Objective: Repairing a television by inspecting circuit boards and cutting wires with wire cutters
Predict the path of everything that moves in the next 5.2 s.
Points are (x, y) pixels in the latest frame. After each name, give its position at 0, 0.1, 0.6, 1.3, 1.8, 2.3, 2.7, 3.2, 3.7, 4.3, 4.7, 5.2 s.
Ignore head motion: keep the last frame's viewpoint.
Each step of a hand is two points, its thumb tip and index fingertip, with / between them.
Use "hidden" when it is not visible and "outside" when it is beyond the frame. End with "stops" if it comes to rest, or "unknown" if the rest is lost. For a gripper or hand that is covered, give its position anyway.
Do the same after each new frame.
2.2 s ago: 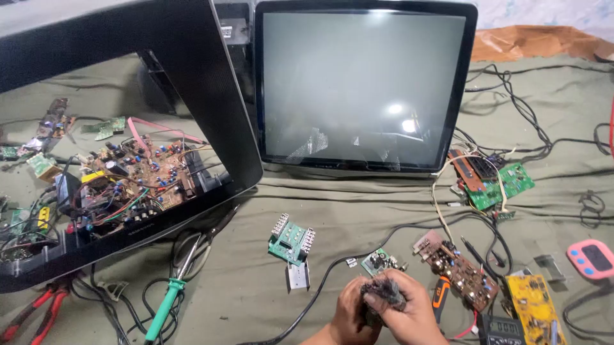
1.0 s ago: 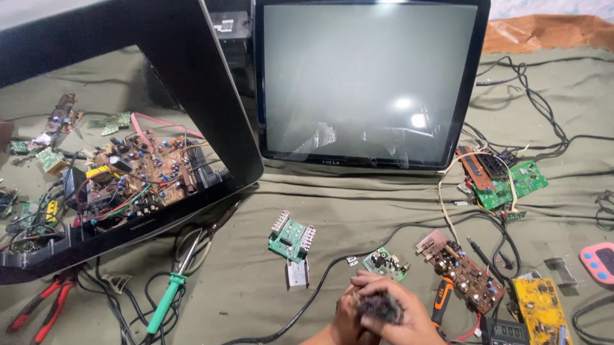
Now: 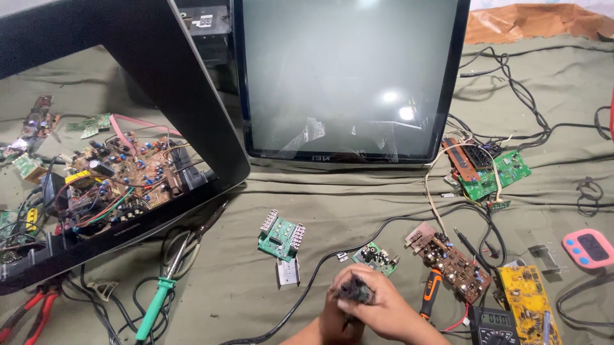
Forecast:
long green circuit board: (345, 321) (346, 318) (338, 319) (350, 288) (324, 299) (330, 323) (328, 337) (333, 311) (334, 309) (340, 305) stops
dark dirty rag: (355, 291) (355, 282) (344, 288) (363, 259) (394, 271) (363, 295) (360, 309) (358, 315) (354, 322) (359, 318) (361, 327) (366, 312)
left hand: (364, 311)/(371, 283) (358, 308)/(362, 277) (353, 307)/(358, 290) (355, 292)/(360, 260) (310, 245)/(331, 253) (326, 256)/(331, 276) (341, 273)/(332, 293) (335, 312)/(327, 313) (337, 325)/(326, 326) (349, 332)/(336, 328) (358, 335)/(334, 333) (333, 329)/(342, 309)
right hand: (335, 301)/(337, 296) (339, 279)/(335, 291) (329, 293)/(328, 295) (353, 256)/(343, 255) (394, 263)/(383, 254) (356, 293)/(360, 284) (340, 306)/(350, 309) (350, 313)/(350, 303) (341, 318)/(339, 313) (352, 313)/(342, 304) (355, 332)/(345, 317) (355, 306)/(353, 301)

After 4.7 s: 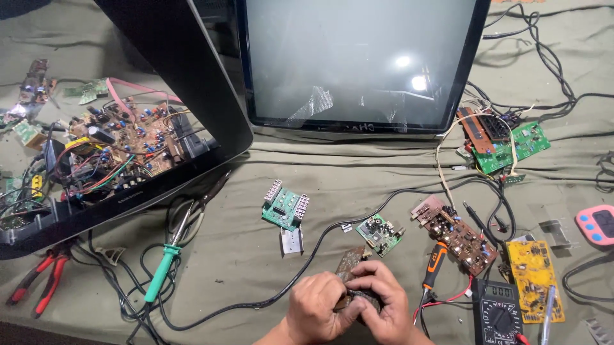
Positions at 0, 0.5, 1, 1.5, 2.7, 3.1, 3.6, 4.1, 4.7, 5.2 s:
dark dirty rag: (364, 296) (369, 281) (368, 293) (365, 280) (369, 289) (368, 296) (370, 279) (368, 278) (368, 278) (369, 271)
left hand: (361, 303)/(337, 301) (336, 297)/(345, 278) (341, 294)/(346, 278) (332, 297)/(345, 277) (339, 295)/(348, 275) (339, 299)/(349, 280) (338, 300)/(350, 280) (336, 303)/(348, 281) stops
right hand: (358, 301)/(349, 286) (358, 276)/(356, 271) (359, 287)/(355, 283) (360, 271)/(353, 270) (361, 279)/(356, 275) (365, 288)/(357, 279) (365, 270)/(362, 266) (365, 268)/(360, 266) (360, 268)/(359, 268) (365, 266)/(360, 261)

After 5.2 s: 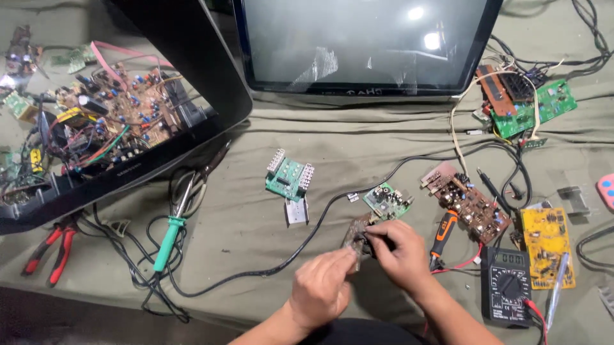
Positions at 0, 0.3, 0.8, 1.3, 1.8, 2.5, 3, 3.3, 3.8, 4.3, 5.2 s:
long green circuit board: (353, 245) (336, 237) (315, 228) (319, 232) (318, 216) (310, 211) (309, 206) (309, 207) (353, 243) (345, 246) (330, 231)
dark dirty rag: (376, 241) (434, 237) (440, 243) (437, 243) (441, 244) (439, 246) (439, 244) (439, 246) (437, 246) (435, 244) (427, 240)
left hand: (339, 274)/(354, 256) (320, 255)/(320, 241) (296, 234)/(299, 226) (310, 244)/(309, 226) (274, 225)/(288, 214) (274, 231)/(278, 213) (292, 242)/(286, 217) (294, 246)/(288, 219) (342, 295)/(334, 259) (331, 266)/(328, 253) (311, 242)/(312, 233)
right hand: (372, 236)/(367, 232) (443, 214)/(447, 211) (451, 218)/(453, 216) (448, 219)/(448, 217) (454, 218)/(453, 217) (451, 221)/(451, 221) (450, 221)/(448, 219) (450, 221)/(449, 220) (449, 221)/(449, 220) (451, 219)/(448, 216) (437, 223)/(434, 216)

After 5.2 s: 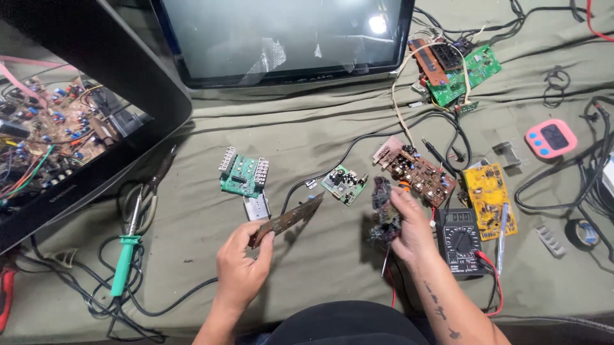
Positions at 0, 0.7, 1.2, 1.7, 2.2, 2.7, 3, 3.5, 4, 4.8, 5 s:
long green circuit board: (286, 221) (294, 230) (297, 231) (301, 227) stops
dark dirty rag: (384, 214) (339, 225) (311, 236) (312, 230) (308, 236) (311, 235) (311, 238) (307, 249) (326, 233) (300, 245) (316, 238)
left hand: (269, 236)/(268, 227) (292, 243)/(291, 230) (294, 246)/(295, 233) (297, 243)/(297, 231) (296, 249)/(295, 231) (298, 249)/(298, 236) (299, 249)/(296, 242) (298, 254)/(302, 232) (296, 239)/(297, 227) (296, 251)/(303, 231) (296, 247)/(298, 229)
right hand: (390, 196)/(387, 190) (339, 215)/(340, 205) (307, 237)/(304, 229) (309, 231)/(305, 223) (307, 233)/(299, 225) (309, 233)/(301, 226) (306, 241)/(301, 229) (306, 250)/(302, 243) (321, 228)/(320, 224) (298, 244)/(292, 239) (313, 233)/(307, 228)

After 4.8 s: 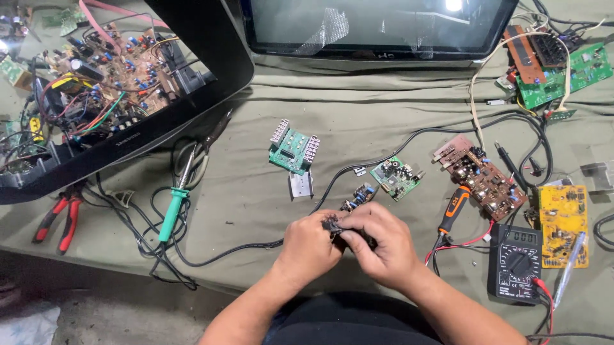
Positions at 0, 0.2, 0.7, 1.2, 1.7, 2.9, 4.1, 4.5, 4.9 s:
long green circuit board: (350, 209) (350, 210) (349, 211) (352, 212) (350, 216) (349, 219) (366, 233) (373, 218) (370, 238)
dark dirty rag: (349, 233) (367, 229) (370, 232) (378, 228) (371, 228) (393, 223) (430, 203) (434, 196) (418, 211)
left hand: (339, 236)/(349, 217) (339, 232)/(343, 215) (339, 227)/(343, 212) (345, 228)/(346, 216) (341, 232)/(345, 220) (342, 234)/(344, 222) (341, 272)/(347, 254) (357, 263)/(348, 212) (348, 251)/(368, 238)
right hand: (347, 231)/(342, 225) (365, 224)/(359, 217) (368, 227)/(364, 221) (369, 223)/(366, 215) (365, 222)/(360, 214) (394, 210)/(389, 203) (426, 195)/(431, 168) (433, 184)/(442, 167) (413, 202)/(416, 187)

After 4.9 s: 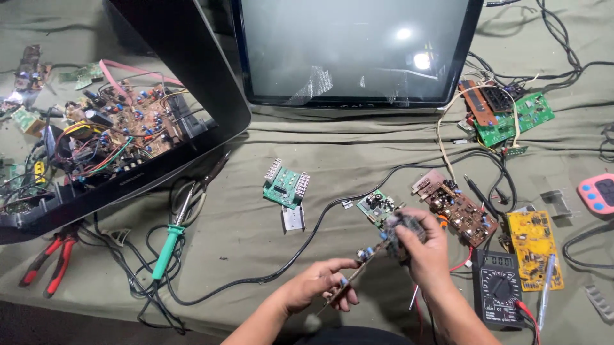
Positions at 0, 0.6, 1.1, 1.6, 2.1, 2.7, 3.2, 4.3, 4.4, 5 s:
long green circuit board: (363, 265) (344, 265) (345, 263) (352, 269) (358, 264) (363, 268) (364, 271) (335, 251) (336, 249) (349, 248)
dark dirty rag: (404, 237) (376, 238) (377, 238) (381, 243) (386, 249) (397, 264) (398, 267) (364, 223) (364, 226) (375, 224)
left hand: (343, 277)/(361, 267) (355, 276)/(353, 269) (356, 277)/(353, 266) (363, 287)/(340, 278) (366, 293)/(345, 272) (368, 302)/(349, 275) (368, 300)/(350, 277) (339, 251)/(340, 248) (339, 253)/(340, 252) (352, 255)/(350, 257)
right hand: (399, 228)/(401, 215) (370, 231)/(372, 229) (370, 230)/(371, 227) (374, 234)/(372, 225) (380, 232)/(375, 226) (385, 242)/(385, 229) (388, 251)/(385, 237) (356, 209)/(357, 201) (360, 212)/(357, 206) (372, 207)/(369, 206)

